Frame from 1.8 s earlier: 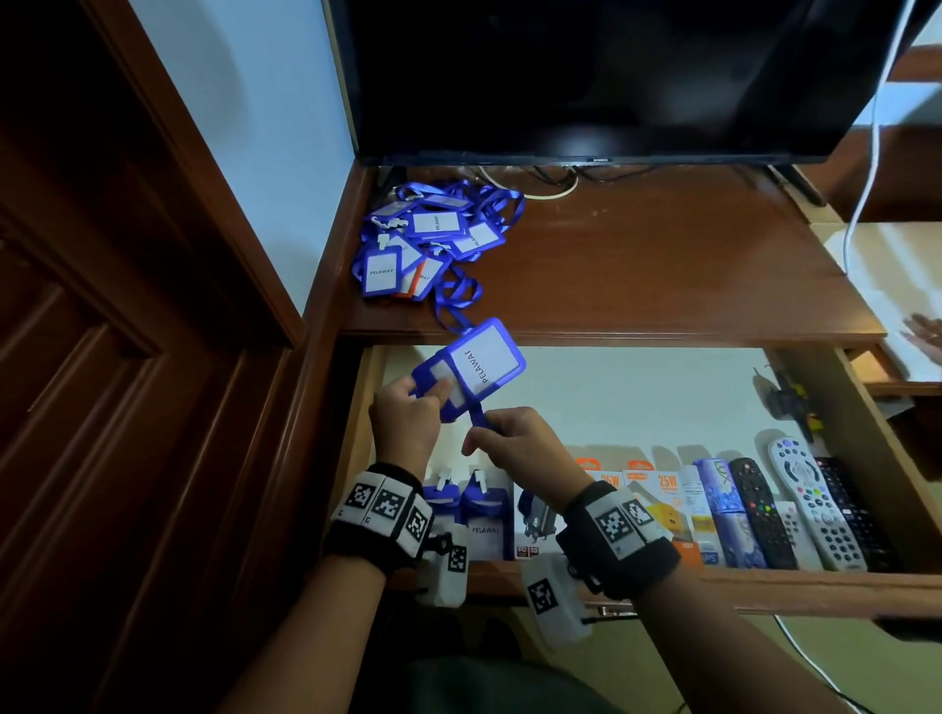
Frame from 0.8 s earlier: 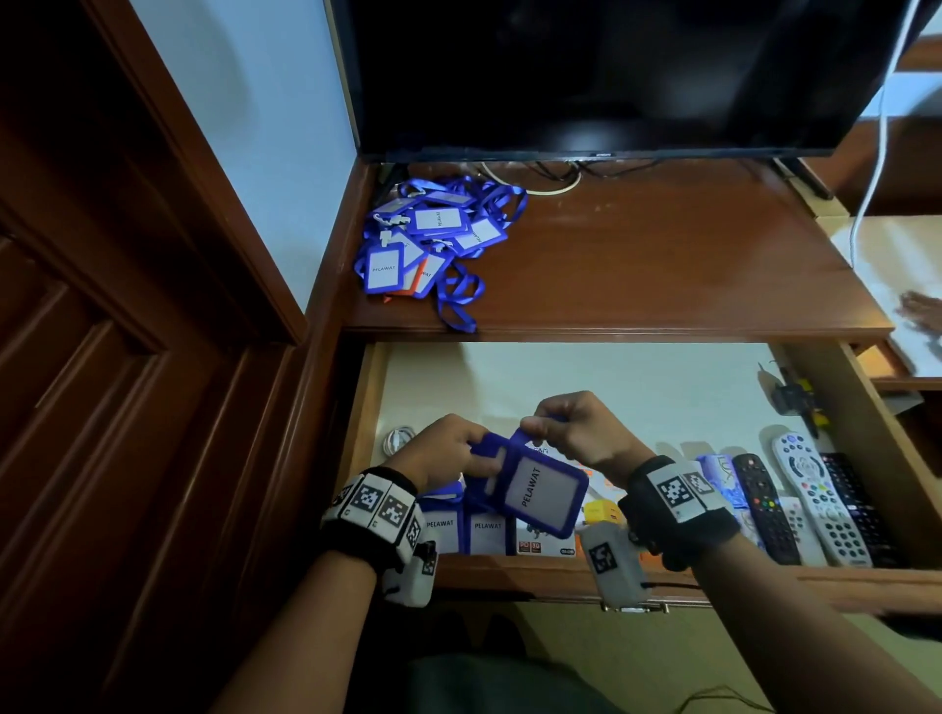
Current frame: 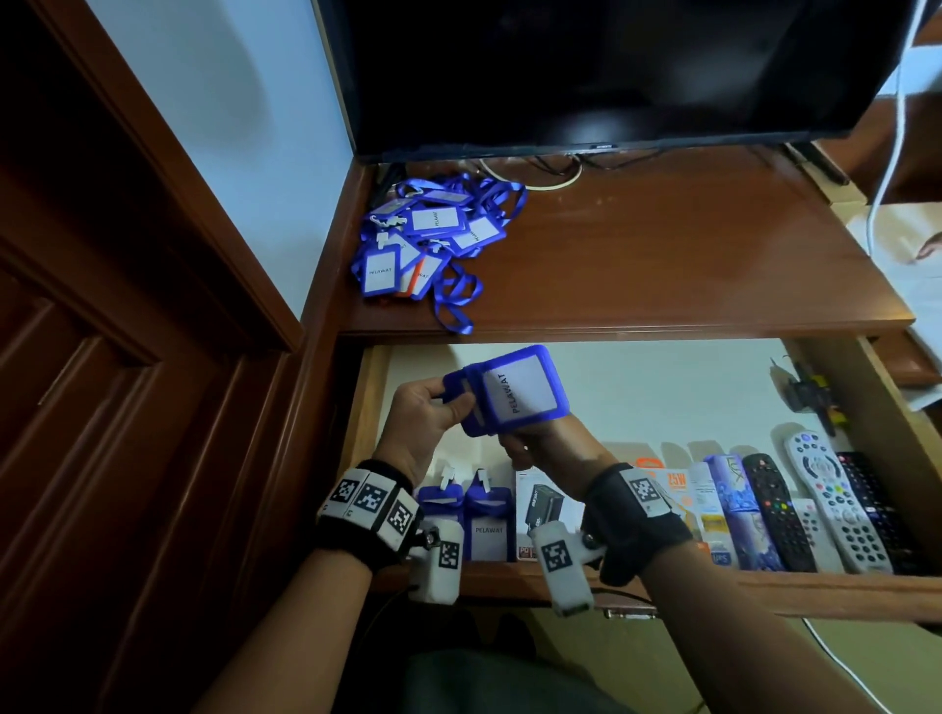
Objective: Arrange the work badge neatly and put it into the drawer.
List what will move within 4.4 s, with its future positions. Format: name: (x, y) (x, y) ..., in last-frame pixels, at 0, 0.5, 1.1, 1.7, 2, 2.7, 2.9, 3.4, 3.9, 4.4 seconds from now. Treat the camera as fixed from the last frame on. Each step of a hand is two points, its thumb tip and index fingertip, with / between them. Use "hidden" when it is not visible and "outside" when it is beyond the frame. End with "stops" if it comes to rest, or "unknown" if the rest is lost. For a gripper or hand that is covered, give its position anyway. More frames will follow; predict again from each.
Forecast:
blue work badge with lanyard: (509, 390) (454, 487) (439, 526) stops
blue work badge with lanyard: (427, 274) (427, 274) (422, 270) (427, 274) (433, 271) (504, 310) (520, 314) (500, 325) (428, 287) (475, 312)
left hand: (475, 398)/(483, 388) (433, 470)/(417, 471) (437, 486)/(426, 484) (422, 388)/(423, 380) (416, 310)/(415, 292) (469, 282)/(465, 288) (541, 322)/(520, 323) (514, 336)/(525, 318) (441, 274)/(435, 258) (470, 293)/(461, 279)
right hand: (513, 436)/(512, 441) (512, 384)/(511, 390) (418, 281)/(429, 271) (406, 285)/(438, 250) (425, 276)/(446, 260) (526, 309)/(532, 294) (533, 302)/(546, 299) (536, 311)/(548, 327) (551, 242)/(556, 271) (498, 322)/(487, 329)

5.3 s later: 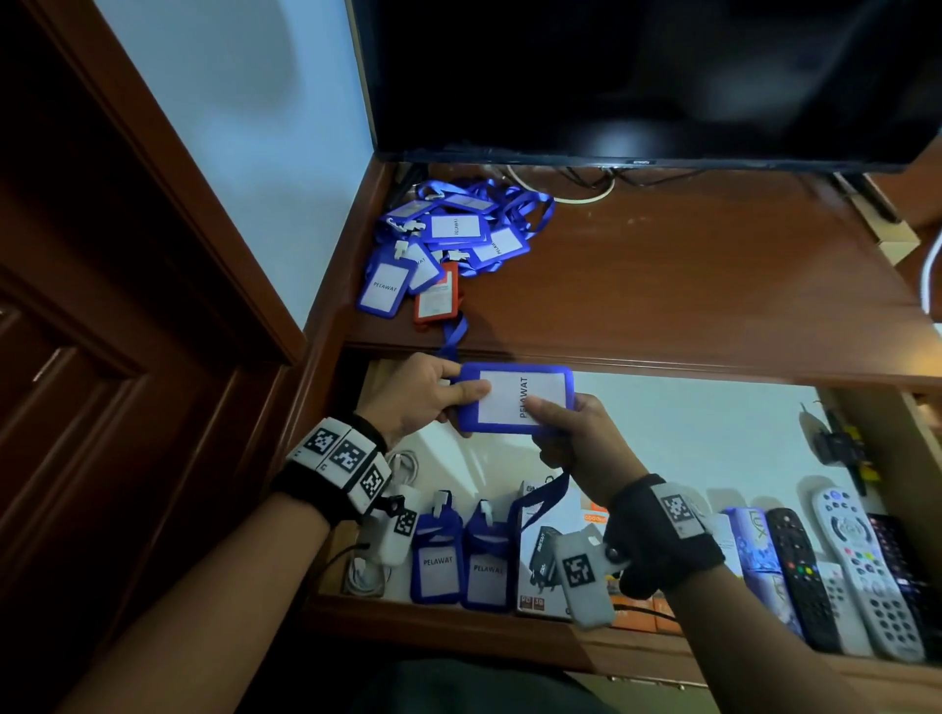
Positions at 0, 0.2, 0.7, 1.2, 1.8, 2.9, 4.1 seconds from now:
blue work badge with lanyard: (515, 399) (519, 403) (531, 422) (552, 542) (560, 408) (566, 528) (479, 535)
left hand: (487, 386)/(486, 392) (493, 391)/(491, 387) (515, 414)/(501, 420) (526, 507)/(528, 513) (522, 408)/(528, 402) (524, 503)/(540, 497) (464, 506)/(444, 504)
right hand: (521, 403)/(548, 419) (530, 406)/(549, 427) (529, 447)/(535, 474) (541, 475)/(567, 503) (561, 457)/(573, 495) (590, 485)/(598, 521) (531, 353)/(526, 373)

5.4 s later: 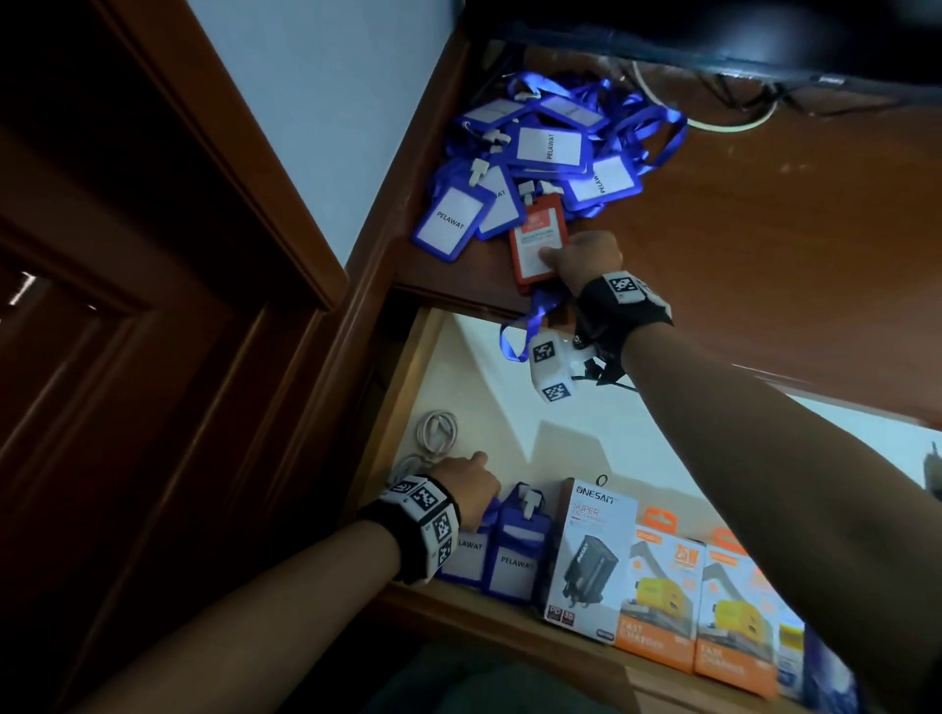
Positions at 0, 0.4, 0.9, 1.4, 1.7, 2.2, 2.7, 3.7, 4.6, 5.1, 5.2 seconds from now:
red work badge with lanyard: (539, 243) (588, 279) (678, 420) (887, 529) (829, 535) (705, 563) (701, 665) (597, 539) (569, 445) (620, 562) (622, 587)
left hand: (470, 517)/(479, 499) (505, 445)/(508, 397) (593, 414)/(618, 390) (535, 348)/(548, 334) (607, 424)/(609, 393) (692, 507)/(693, 501) (725, 591)/(732, 562) (551, 502)/(546, 429) (525, 446)/(527, 437) (583, 528)/(586, 503) (570, 544)/(579, 529)
right hand: (541, 248)/(554, 251) (595, 288)/(603, 275) (689, 413)/(692, 405) (891, 525)/(878, 512) (820, 537)/(812, 527) (709, 577)/(703, 561) (745, 576)/(726, 499) (651, 533)/(625, 529) (643, 540)/(634, 586) (639, 527)/(631, 553) (639, 530)/(631, 552)

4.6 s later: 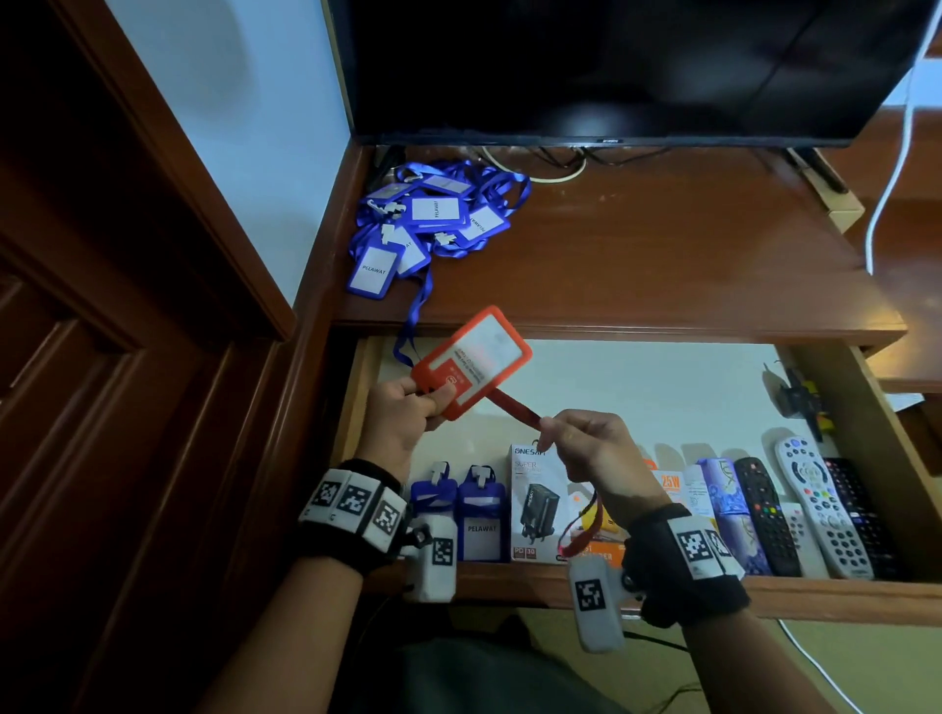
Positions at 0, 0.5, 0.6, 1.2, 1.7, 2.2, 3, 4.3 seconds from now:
red work badge with lanyard: (473, 362) (528, 440) (535, 460) (534, 461) (497, 416) (530, 487) (510, 396) (428, 513)
left hand: (451, 388)/(451, 381) (510, 447)/(509, 431) (504, 462)/(508, 450) (498, 458)/(510, 449) (472, 428)/(473, 418) (488, 473)/(502, 473) (479, 394)/(496, 386) (438, 460)/(427, 454)
right hand: (538, 417)/(541, 450) (535, 412)/(533, 428) (539, 419)/(537, 434) (546, 450)/(546, 470) (473, 470)/(485, 503) (501, 446)/(525, 467) (501, 433)/(517, 433) (465, 242)/(469, 229)

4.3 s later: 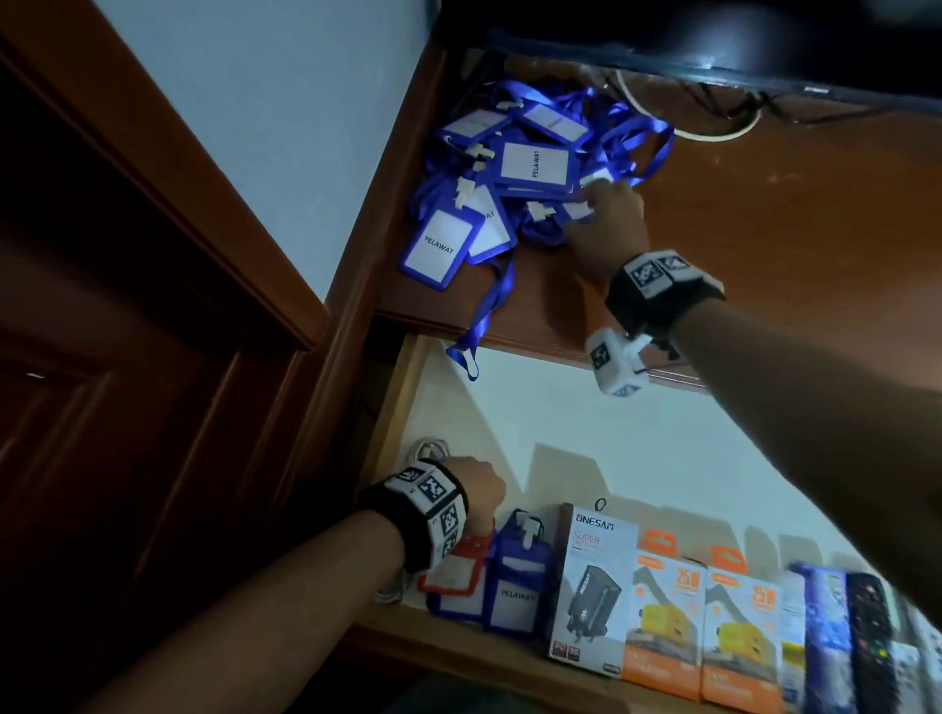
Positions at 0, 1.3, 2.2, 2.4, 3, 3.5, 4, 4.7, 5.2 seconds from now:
red work badge with lanyard: (458, 562) (464, 580) stops
blue work badge with lanyard: (589, 200) (659, 254) outside outside (790, 681) outside outside outside outside
left hand: (481, 519)/(470, 514) (517, 430)/(525, 400) (510, 328)/(499, 280) (515, 332)/(497, 275) (719, 452)/(678, 412) (670, 585)/(650, 518) (564, 581)/(553, 536) (566, 544)/(577, 466) (564, 630)/(621, 502)
right hand: (571, 227)/(579, 206) (657, 265)/(652, 276) (940, 442)/outside (863, 423)/(870, 419) (682, 506)/(666, 501) (658, 483)/(664, 453) (827, 395)/(783, 354) (719, 547)/(712, 512) (608, 571)/(585, 606)

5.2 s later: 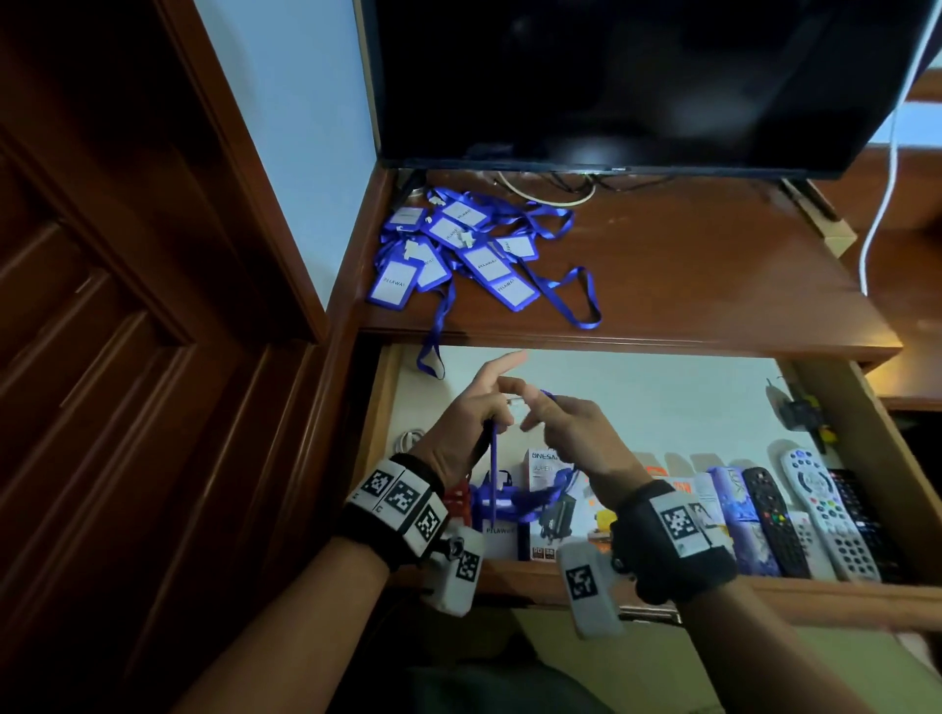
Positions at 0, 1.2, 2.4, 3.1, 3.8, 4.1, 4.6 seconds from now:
blue work badge with lanyard: (493, 468) (550, 508) (569, 492) (579, 552) (542, 451) (574, 527) (604, 539)
left hand: (505, 419)/(529, 360) (534, 459)/(547, 455) (529, 455)/(532, 449) (544, 547)/(538, 501) (500, 446)/(492, 440) (523, 482)/(498, 469) (549, 559)/(557, 496)
right hand: (525, 386)/(523, 429) (565, 455)/(572, 483) (581, 498)/(617, 548) (593, 576)/(607, 554) (580, 572)/(573, 579) (557, 532)/(566, 536) (620, 446)/(630, 518)

